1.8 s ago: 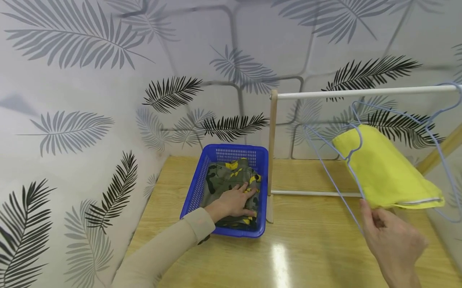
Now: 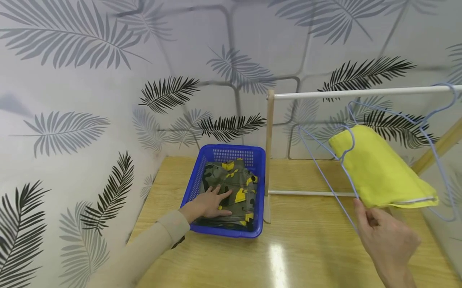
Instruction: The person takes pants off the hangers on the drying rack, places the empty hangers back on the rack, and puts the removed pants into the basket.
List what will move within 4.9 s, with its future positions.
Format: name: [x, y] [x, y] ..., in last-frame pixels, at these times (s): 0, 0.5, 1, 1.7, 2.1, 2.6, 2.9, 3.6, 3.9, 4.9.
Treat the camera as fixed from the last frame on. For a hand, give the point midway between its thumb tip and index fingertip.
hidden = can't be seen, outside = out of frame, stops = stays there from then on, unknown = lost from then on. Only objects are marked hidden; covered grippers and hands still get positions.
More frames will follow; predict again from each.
left hand: [234, 197] [229, 203] [230, 206] [230, 201] [238, 189] [251, 170] [257, 160] [265, 153] stops

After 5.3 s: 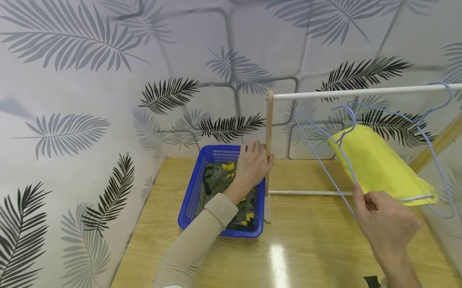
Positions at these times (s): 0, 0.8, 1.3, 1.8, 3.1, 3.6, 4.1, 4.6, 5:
light blue wire hanger: [332, 148] [325, 134] [321, 131] [317, 131] [312, 134] [313, 135] [314, 137] stops
right hand: [352, 192] [348, 175] [343, 168] [337, 166] [331, 171] [333, 168] [342, 167] [355, 162] [377, 153]

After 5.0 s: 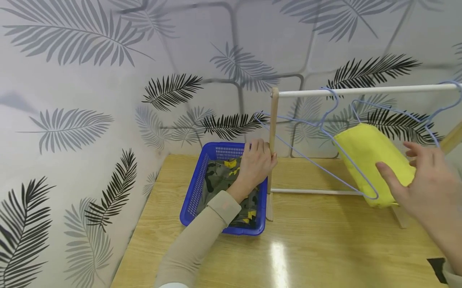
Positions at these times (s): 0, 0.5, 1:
right hand: [383, 153] [413, 149] [418, 153]

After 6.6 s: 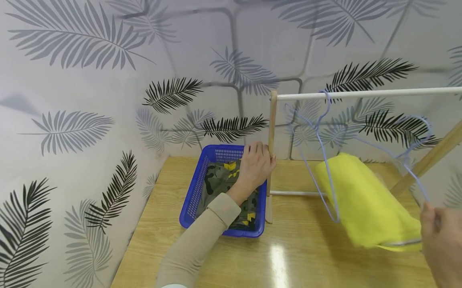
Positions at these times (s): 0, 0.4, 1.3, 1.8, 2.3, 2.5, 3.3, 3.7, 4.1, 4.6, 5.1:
light blue wire hanger: [395, 170] [387, 173] [385, 178] [385, 179] [380, 181] [379, 181] [373, 181] [371, 180] stops
folded yellow pants: [365, 203] [359, 207] [356, 210] [357, 211] [353, 213] [351, 213] [346, 212] [344, 211] [342, 210] [336, 209] [335, 207]
left hand: [267, 152] [267, 152] [271, 166] [284, 178] [299, 191] [303, 192] [313, 186] [318, 187] [320, 189] [318, 187] [317, 186]
right hand: [419, 204] [412, 211] [404, 217] [404, 220] unknown

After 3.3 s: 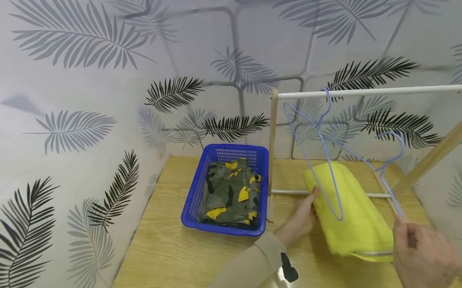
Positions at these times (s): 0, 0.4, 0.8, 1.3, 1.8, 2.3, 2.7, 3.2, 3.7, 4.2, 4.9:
light blue wire hanger: [375, 180] [372, 179] [372, 179] [370, 179] [370, 180] [371, 182] [371, 182] [371, 184] [372, 187] [374, 189] [376, 191]
folded yellow pants: [348, 211] [346, 210] [343, 209] [338, 208] [336, 206] [337, 205] [336, 203] [333, 201] stops
left hand: [314, 185] [320, 187] [321, 188] [319, 186] [319, 185] [318, 184] [316, 182] [312, 179] [309, 176] [306, 174] [304, 175]
right hand: [391, 220] [389, 220] [388, 220] [385, 218] [383, 222] [384, 224] [383, 224] [381, 223] [381, 225] [383, 227] [385, 224]

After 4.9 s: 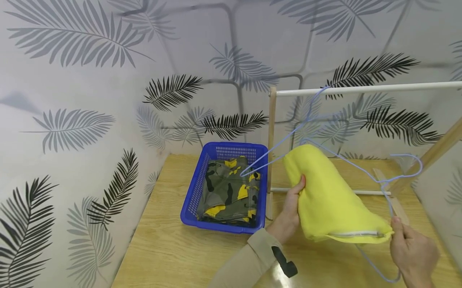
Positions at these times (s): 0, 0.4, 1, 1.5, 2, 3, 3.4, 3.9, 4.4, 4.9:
light blue wire hanger: [375, 189] [376, 188] [381, 184] [384, 183] [387, 182] [388, 182] stops
folded yellow pants: [331, 197] [331, 204] [322, 220] [312, 231] [298, 237] [271, 236] [264, 236] [256, 234] [245, 227] [232, 223]
left hand: [303, 173] [304, 177] [304, 188] [298, 198] [286, 207] [265, 207] [258, 208] [249, 206] [238, 196] [225, 193]
right hand: [384, 222] [387, 225] [391, 222] [397, 224] [399, 223] stops

